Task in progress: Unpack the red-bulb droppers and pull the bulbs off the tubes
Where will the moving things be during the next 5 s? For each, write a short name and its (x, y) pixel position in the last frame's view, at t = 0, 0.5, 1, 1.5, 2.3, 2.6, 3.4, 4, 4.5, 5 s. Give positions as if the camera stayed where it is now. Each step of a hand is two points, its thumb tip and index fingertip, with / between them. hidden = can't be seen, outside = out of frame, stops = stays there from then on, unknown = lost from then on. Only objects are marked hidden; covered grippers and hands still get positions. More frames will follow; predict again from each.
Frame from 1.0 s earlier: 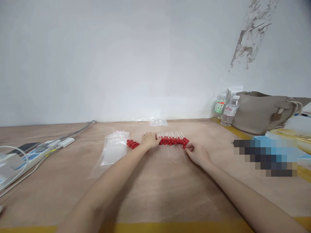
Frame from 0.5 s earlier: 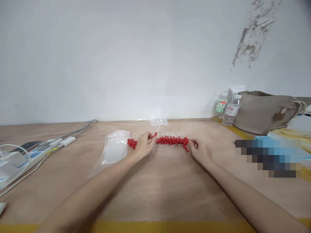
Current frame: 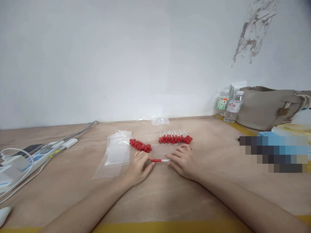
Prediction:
red rubber bulb: (156, 161) (157, 164) (157, 167) (149, 159) (129, 135) (129, 141) stops
clear dropper tube: (167, 161) (164, 164) (164, 166) (178, 143) hidden hidden hidden hidden hidden hidden
red rubber bulb: hidden hidden hidden hidden hidden hidden (180, 136) (173, 149) (168, 161) (169, 166)
clear dropper tube: hidden hidden hidden hidden hidden hidden hidden (182, 150) (161, 162) (162, 166)
left hand: (153, 162)/(153, 162) (161, 166)/(161, 165) (159, 167)/(158, 170) (148, 160)/(151, 160) (130, 137)/(128, 136) (129, 136)/(128, 140) (148, 162)/(145, 165) (152, 161)/(157, 152) (159, 165)/(162, 162) (159, 168)/(160, 168)
right hand: (169, 163)/(165, 157) (166, 164)/(167, 167) (168, 166)/(168, 167) (183, 149)/(179, 146) (184, 151)/(180, 150) (181, 152)/(180, 150) (177, 136)/(179, 140) (179, 149)/(176, 149) (167, 167)/(166, 161) (171, 167)/(167, 167)

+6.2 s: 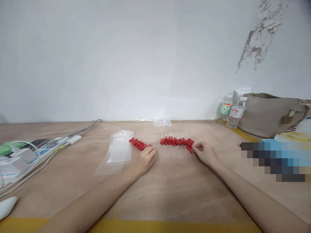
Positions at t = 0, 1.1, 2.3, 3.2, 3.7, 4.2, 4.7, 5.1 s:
red rubber bulb: hidden (190, 141) (183, 149) (173, 166) (181, 158) (201, 145) (194, 149) hidden
clear dropper tube: hidden hidden (171, 146) (168, 165) (162, 158) (157, 147) hidden hidden
left hand: (154, 154)/(158, 154) (157, 160)/(159, 155) (158, 158)/(161, 148) (164, 165)/(165, 166) (156, 159)/(158, 162) (154, 151)/(159, 150) (158, 160)/(161, 157) (160, 161)/(161, 151)
right hand: (195, 148)/(195, 148) (194, 141)/(196, 140) (184, 149)/(180, 145) (173, 165)/(173, 166) (183, 158)/(179, 157) (199, 146)/(198, 144) (195, 145)/(195, 145) (191, 145)/(191, 142)

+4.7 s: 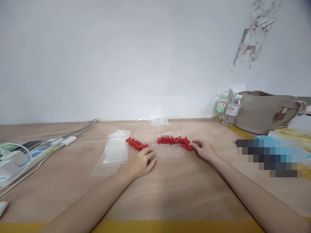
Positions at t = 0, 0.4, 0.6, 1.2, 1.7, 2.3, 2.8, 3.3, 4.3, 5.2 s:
red rubber bulb: hidden (188, 141) (187, 139) (180, 136) (167, 160) (167, 164) (169, 165) (185, 145) (192, 144) (192, 146)
clear dropper tube: hidden hidden hidden (174, 132) (161, 160) (162, 164) (163, 164) (156, 151) (152, 148) hidden
left hand: (155, 159)/(158, 156) (156, 161)/(158, 150) (157, 161)/(158, 150) (155, 159)/(157, 148) (158, 161)/(161, 159) (160, 164)/(161, 165) (160, 163)/(160, 166) (150, 155)/(155, 154) (152, 155)/(155, 155) (152, 160)/(156, 154)
right hand: (192, 144)/(192, 143) (188, 143)/(188, 140) (181, 140)/(184, 140) (182, 136)/(182, 141) (172, 160)/(170, 161) (167, 165)/(170, 165) (171, 163)/(170, 165) (186, 149)/(184, 147) (193, 144)/(191, 144) (194, 141)/(193, 141)

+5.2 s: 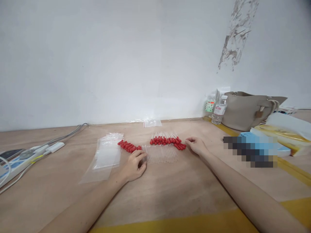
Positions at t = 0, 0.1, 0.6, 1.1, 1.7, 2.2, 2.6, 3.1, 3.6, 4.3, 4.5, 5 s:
red rubber bulb: hidden hidden (179, 140) (164, 156) (161, 161) (163, 165) (179, 146) (186, 138) (184, 145) hidden hidden hidden
clear dropper tube: hidden hidden hidden (171, 158) (157, 161) (157, 164) (145, 150) (144, 148) hidden hidden hidden hidden
red rubber bulb: hidden hidden hidden hidden hidden hidden hidden hidden hidden (179, 141) (179, 140) (171, 139)
left hand: (145, 162)/(149, 156) (144, 162)/(149, 156) (145, 162)/(148, 155) (148, 158)/(155, 153) (156, 164)/(158, 162) (154, 165)/(154, 167) (140, 154)/(143, 153) (142, 151)/(145, 150) (149, 163)/(150, 155) (147, 161)/(150, 157) (147, 162)/(150, 157) (146, 160)/(150, 151)
right hand: (185, 141)/(185, 141) (183, 140)/(184, 142) (177, 137)/(180, 142) (168, 156)/(169, 156) (160, 165)/(159, 160) (163, 164)/(162, 165) (180, 146)/(177, 143) (186, 140)/(186, 140) (184, 142)/(184, 143) (177, 138)/(180, 140) (176, 135)/(178, 135) (172, 141)/(173, 139)

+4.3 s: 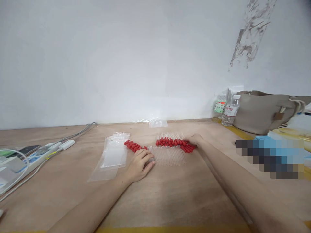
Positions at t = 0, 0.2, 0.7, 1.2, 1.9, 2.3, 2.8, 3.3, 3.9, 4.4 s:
red rubber bulb: (186, 142) (186, 141) (178, 141) (168, 162) (167, 165) (169, 165) (196, 135) (190, 140) (193, 145) hidden
clear dropper tube: hidden hidden hidden (162, 163) (162, 165) (163, 165) (156, 145) (152, 150) hidden hidden
left hand: (153, 162)/(156, 158) (153, 163)/(156, 158) (152, 161)/(156, 152) (159, 165)/(163, 163) (160, 166)/(159, 168) (159, 166)/(158, 167) (149, 153)/(154, 146) (155, 157)/(157, 160) (160, 164)/(159, 156) (155, 161)/(156, 156)
right hand: (184, 139)/(187, 141) (183, 136)/(184, 136) (179, 142)/(180, 141) (169, 164)/(166, 163) (168, 165)/(169, 165) (171, 165)/(168, 164) (196, 137)/(194, 133) (190, 140)/(192, 141) (191, 137)/(191, 138) (183, 141)/(188, 143)

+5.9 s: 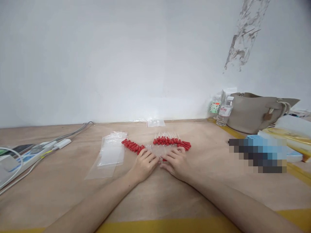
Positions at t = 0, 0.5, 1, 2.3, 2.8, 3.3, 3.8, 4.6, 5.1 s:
red rubber bulb: (164, 160) (163, 164) (166, 164) (188, 140) hidden hidden hidden hidden hidden
red rubber bulb: hidden hidden hidden hidden hidden (181, 136) (168, 158) (166, 167) (180, 151)
clear dropper tube: hidden hidden hidden hidden hidden (179, 129) (162, 158) (161, 166) (152, 157)
left hand: (159, 161)/(160, 160) (157, 163)/(158, 164) (157, 163)/(157, 166) (158, 161)/(159, 154) (157, 164)/(160, 156) (153, 160)/(156, 151) (156, 163)/(162, 155) (158, 167)/(157, 168) (150, 160)/(150, 162)
right hand: (161, 164)/(162, 158) (165, 163)/(165, 163) (168, 163)/(164, 161) (184, 139)/(183, 140) unknown

